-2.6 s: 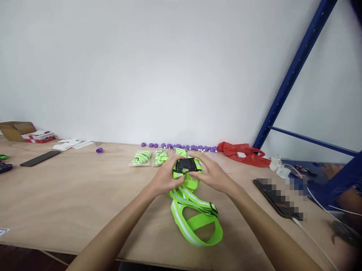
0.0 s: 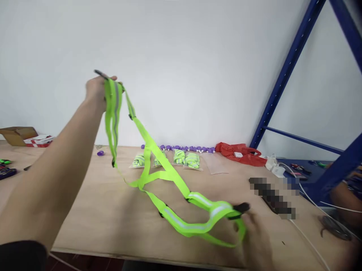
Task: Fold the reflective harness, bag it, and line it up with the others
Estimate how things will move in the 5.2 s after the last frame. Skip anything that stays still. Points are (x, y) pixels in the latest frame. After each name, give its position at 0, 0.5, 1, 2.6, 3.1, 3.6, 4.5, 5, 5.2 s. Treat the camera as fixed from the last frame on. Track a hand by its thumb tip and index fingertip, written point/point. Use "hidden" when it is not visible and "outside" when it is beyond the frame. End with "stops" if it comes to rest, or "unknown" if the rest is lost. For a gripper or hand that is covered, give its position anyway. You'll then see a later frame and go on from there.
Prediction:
neon green reflective harness: (161, 175) (173, 187) (175, 190) (191, 198) (191, 214) (187, 197) (178, 202) (182, 200) (185, 197)
left hand: (110, 79)/(114, 78) (260, 166)/(254, 163) (227, 194)/(224, 186) (180, 229)/(185, 208) (189, 203)/(194, 206) (196, 166)/(198, 160) (101, 206)/(89, 213) (135, 196)/(132, 198) (150, 206)/(147, 205)

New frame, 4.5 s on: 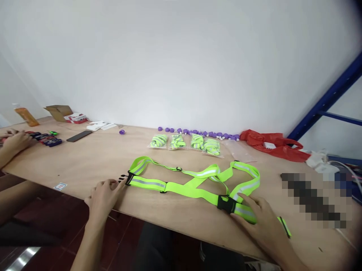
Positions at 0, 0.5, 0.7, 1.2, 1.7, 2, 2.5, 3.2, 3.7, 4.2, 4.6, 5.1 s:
neon green reflective harness: (195, 185) (199, 184) (202, 182) (202, 181) (205, 181) (206, 181) (210, 175) (208, 172) (209, 178) (208, 181) (207, 185) (206, 178)
left hand: (125, 177)/(116, 181) (153, 174)/(151, 175) (167, 185)/(164, 183) (167, 181)/(166, 172) (172, 183)/(173, 176) (175, 173)/(176, 166) (198, 170)/(201, 162) (201, 177)/(202, 168) (185, 188)/(188, 166) (165, 186)/(172, 177) (167, 184)/(167, 176) (156, 159)/(162, 151)
right hand: (234, 209)/(237, 194) (233, 213)/(230, 195) (233, 213)/(230, 195) (239, 209)/(236, 192) (239, 210)/(237, 192) (245, 202)/(241, 188) (223, 173)/(220, 163) (214, 180)/(211, 170) (240, 199)/(236, 177) (255, 209)/(251, 194) (261, 207)/(258, 197) (261, 203)/(254, 190)

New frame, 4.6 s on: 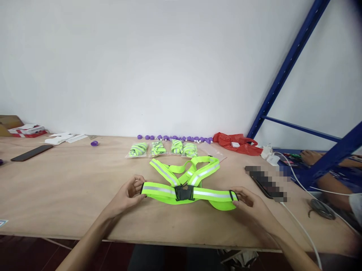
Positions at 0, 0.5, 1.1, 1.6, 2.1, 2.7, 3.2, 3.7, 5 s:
neon green reflective harness: (186, 187) (184, 180) (187, 190) (186, 198) (187, 195) (185, 197) (185, 196) (186, 197) (188, 200)
left hand: (147, 193)/(147, 184) (133, 168)/(140, 159) (133, 208)/(143, 195) (150, 224)/(159, 205) (169, 237)/(175, 208) (160, 207)/(163, 203) (165, 192)/(169, 190) (134, 228)/(143, 216) (140, 232)/(145, 227)
right hand: (231, 199)/(228, 191) (229, 194)/(225, 185) (241, 214)/(235, 200) (222, 193)/(217, 186) (189, 155)/(186, 156) (202, 175)/(191, 171) (212, 186)/(204, 185) (239, 236)/(230, 216) (239, 228)/(235, 227)

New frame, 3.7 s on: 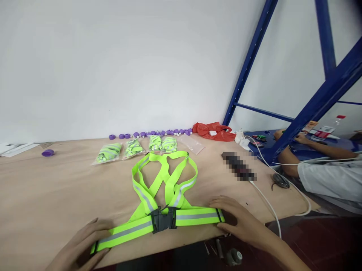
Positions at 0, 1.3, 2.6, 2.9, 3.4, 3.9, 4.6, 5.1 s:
neon green reflective harness: (164, 199) (166, 202) (170, 199) (165, 202) (165, 205) (173, 199) (174, 198) (170, 206)
left hand: (103, 251)/(114, 233) (108, 257)/(116, 247) (150, 162)/(150, 157) (103, 270)/(111, 226) (101, 254)/(102, 234) (181, 210)/(172, 194) (195, 224)/(191, 210) (187, 246)/(186, 216)
right hand: (217, 225)/(209, 208) (217, 219)/(213, 217) (182, 150)/(180, 142) (176, 220)/(168, 206) (171, 231)/(163, 223) (165, 242)/(161, 228) (221, 224)/(213, 211) unknown

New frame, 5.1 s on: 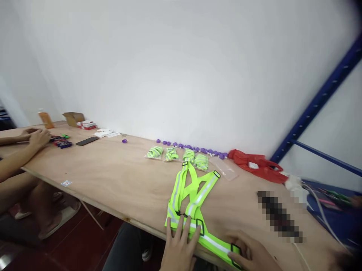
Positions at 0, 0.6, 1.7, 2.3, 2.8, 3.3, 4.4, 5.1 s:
neon green reflective harness: (189, 211) (189, 204) (187, 196) (187, 208) (189, 203) (186, 205) (180, 203) (182, 218)
left hand: (195, 252)/(201, 226) (192, 253)/(198, 226) (172, 226)/(182, 214) (173, 240)/(178, 235) (183, 210)/(182, 210) (178, 242)/(177, 219) (177, 221)/(177, 203) (173, 223)/(174, 216)

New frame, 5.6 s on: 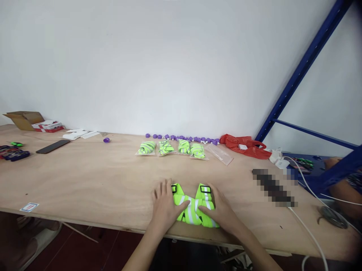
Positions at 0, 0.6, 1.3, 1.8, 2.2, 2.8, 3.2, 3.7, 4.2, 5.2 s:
neon green reflective harness: (193, 207) (199, 211) (191, 213) (189, 215) (190, 218) (190, 214) (195, 214) (207, 217) (240, 230) (277, 235)
left hand: (186, 200)/(173, 180) (190, 209)/(199, 206) (191, 232)/(206, 225) (196, 245)/(212, 231) (187, 221)/(192, 218) (203, 238)/(215, 237) (187, 225)/(191, 218) (201, 206)/(190, 194) unknown
right hand: (202, 205)/(205, 187) (201, 201)/(200, 200) (205, 219)/(206, 224) (193, 234)/(187, 207) (192, 233)/(186, 213) (194, 227)/(184, 205) (191, 224)/(187, 207) (216, 215)/(211, 195) (240, 247)/(247, 223) (267, 229)/(267, 214)

